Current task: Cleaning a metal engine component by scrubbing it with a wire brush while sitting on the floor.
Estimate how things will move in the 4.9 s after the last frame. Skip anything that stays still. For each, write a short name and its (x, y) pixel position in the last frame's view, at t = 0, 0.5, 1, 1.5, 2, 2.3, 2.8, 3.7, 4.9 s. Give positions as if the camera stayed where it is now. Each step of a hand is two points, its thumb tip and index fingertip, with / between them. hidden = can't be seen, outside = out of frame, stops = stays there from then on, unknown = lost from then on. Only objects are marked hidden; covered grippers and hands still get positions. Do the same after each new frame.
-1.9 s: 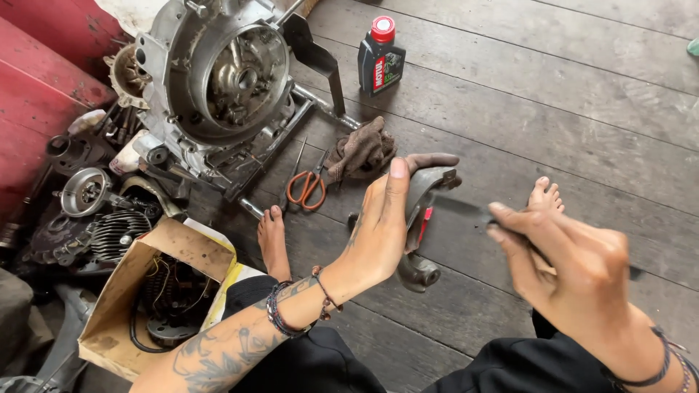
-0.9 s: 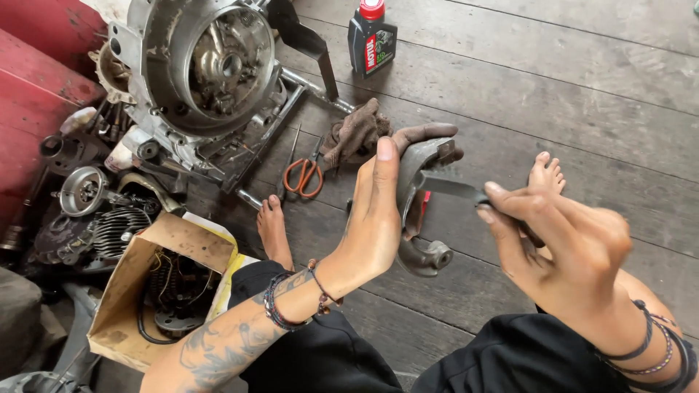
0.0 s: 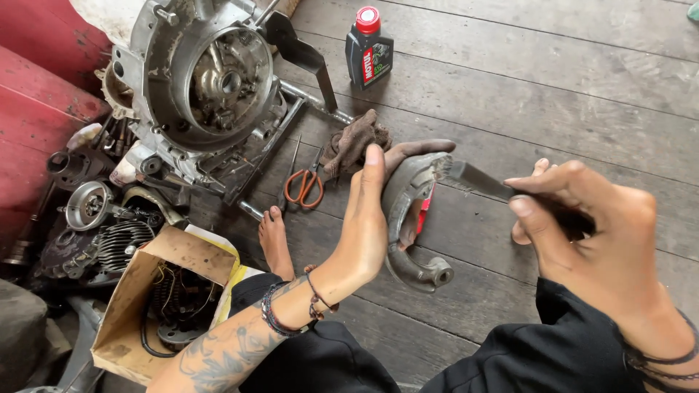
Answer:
wire brush: (513, 193) (510, 204) (442, 219) (508, 181) (540, 176) (479, 192) (494, 184) (569, 247) (386, 312)
curved metal brake shoe: (399, 216) (395, 213) (389, 199) (438, 201) (387, 149) (408, 163) (409, 151) (387, 182) (340, 254)
left hand: (374, 145)/(449, 151) (385, 149)/(443, 148) (364, 144)/(371, 124) (415, 194)/(416, 188) (368, 141)/(387, 117) (394, 160)/(419, 157) (390, 162)/(394, 177) (351, 207)/(407, 156) (325, 264)/(328, 223)
right hand: (515, 197)/(517, 191) (509, 217)/(508, 204) (390, 263)/(414, 203) (486, 205)/(480, 218) (530, 186)/(527, 157) (475, 203)/(472, 187) (496, 197)/(493, 183) (601, 302)/(577, 230) (398, 326)/(381, 308)

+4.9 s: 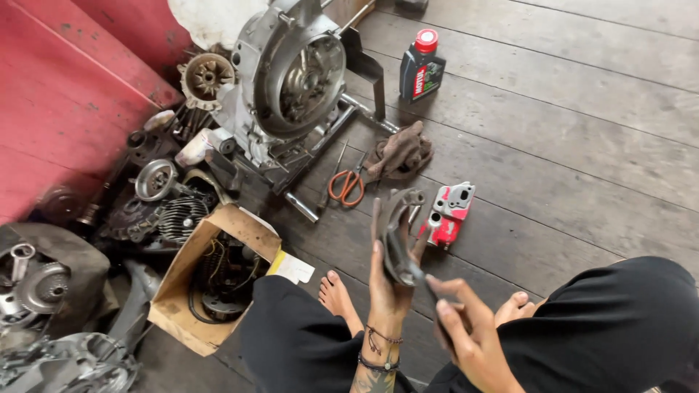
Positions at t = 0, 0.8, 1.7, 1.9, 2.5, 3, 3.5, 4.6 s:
wire brush: (429, 290) (462, 263) (510, 216) (508, 198) (482, 203) (468, 206) (459, 212) (530, 179)
curved metal brake shoe: (391, 235) (444, 201) (411, 224) (406, 224) (402, 230) (396, 230) (396, 226) (413, 247)
left hand: (378, 240)/(382, 208) (433, 221)/(430, 175) (417, 237)/(417, 199) (422, 252)/(408, 199) (418, 267)/(406, 204) (412, 264)/(398, 206) (409, 266)/(400, 205) (411, 241)/(420, 225)
right hand: (441, 303)/(425, 287) (473, 271)/(457, 251) (520, 219)/(510, 208) (507, 203)/(516, 192) (483, 213)/(485, 200) (468, 214)/(467, 199) (460, 224)/(460, 207) (522, 181)/(542, 180)

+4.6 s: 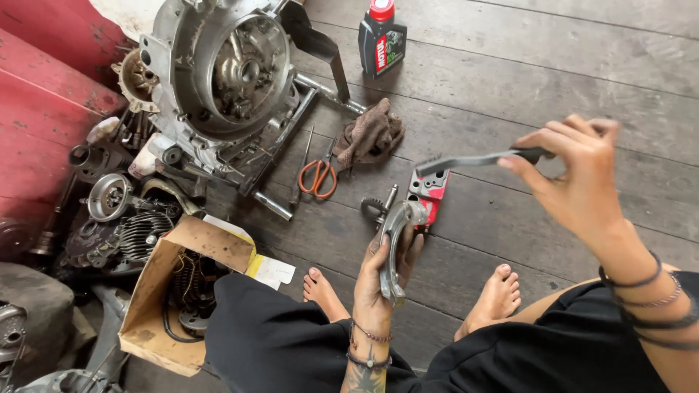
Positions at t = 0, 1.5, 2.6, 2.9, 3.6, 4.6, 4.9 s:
wire brush: (506, 157) (424, 257) (410, 265) (411, 258) (419, 293) (423, 284) (421, 282)
curved metal brake shoe: (390, 242) (376, 246) (378, 249) (382, 250) (369, 244) (385, 253) (383, 254)
left hand: (386, 237)/(395, 216) (352, 232)/(367, 201) (374, 235)/(369, 205) (380, 239)/(369, 209) (370, 235)/(356, 205) (382, 240)/(370, 205) (380, 241)/(370, 207)
right hand: (497, 161)/(519, 156) (433, 265)/(424, 237) (420, 286)/(409, 265) (424, 281)/(412, 260) (425, 300)/(408, 285) (438, 309)/(421, 286) (438, 301)/(422, 278)

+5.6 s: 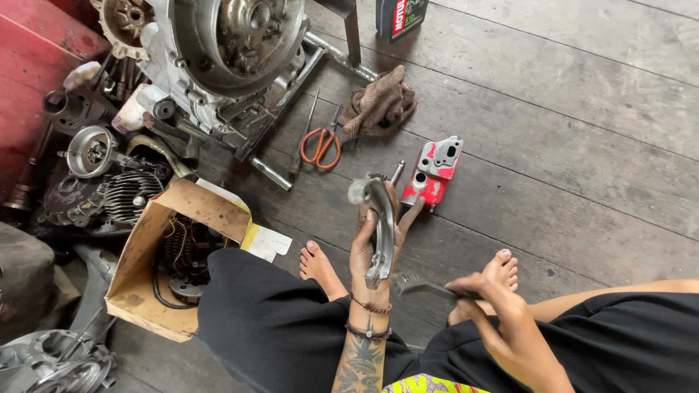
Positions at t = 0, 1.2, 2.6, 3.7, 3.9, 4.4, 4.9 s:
wire brush: (453, 293) (457, 283) (457, 286) (471, 255) (521, 249) (693, 306) outside
curved metal brake shoe: (383, 229) (397, 251) (395, 254) (390, 215) (374, 209) (339, 203) (351, 195)
left hand: (370, 214)/(367, 184) (395, 237)/(396, 204) (387, 238)/(375, 211) (378, 202)/(381, 182) (379, 206)/(363, 191) (337, 202)/(328, 196) (348, 192)/(333, 184)
right hand: (474, 297)/(460, 280) (446, 283)/(457, 289) (448, 284)/(466, 300) (491, 264)/(461, 262) (534, 260)/(517, 261) (694, 296)/(665, 288) outside/(683, 307)

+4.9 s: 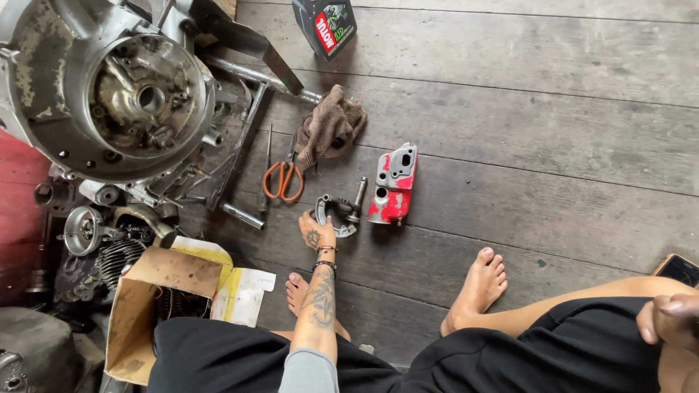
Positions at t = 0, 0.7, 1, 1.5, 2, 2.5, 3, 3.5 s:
wire brush: (692, 319) (697, 306) (692, 265) (478, 213) (403, 257) (436, 253) (415, 233) (414, 229)
toothed sector gear with shaft: (352, 204) (350, 198) (349, 185) (403, 232) (346, 338) (274, 309) (286, 303) (295, 298)
left hand: (327, 216)/(311, 212) (349, 199)/(343, 192) (345, 168)/(318, 172) (435, 234)/(411, 204) (335, 236)/(405, 223) (292, 247)/(343, 203) (298, 244)/(351, 203) (306, 243)/(352, 200)
right hand: outside/(668, 305) (694, 296)/(649, 295) (653, 306)/outside (437, 260)/(446, 194) (372, 286)/(368, 251) (430, 259)/(431, 253) (392, 240)/(411, 232) (391, 232)/(409, 228)

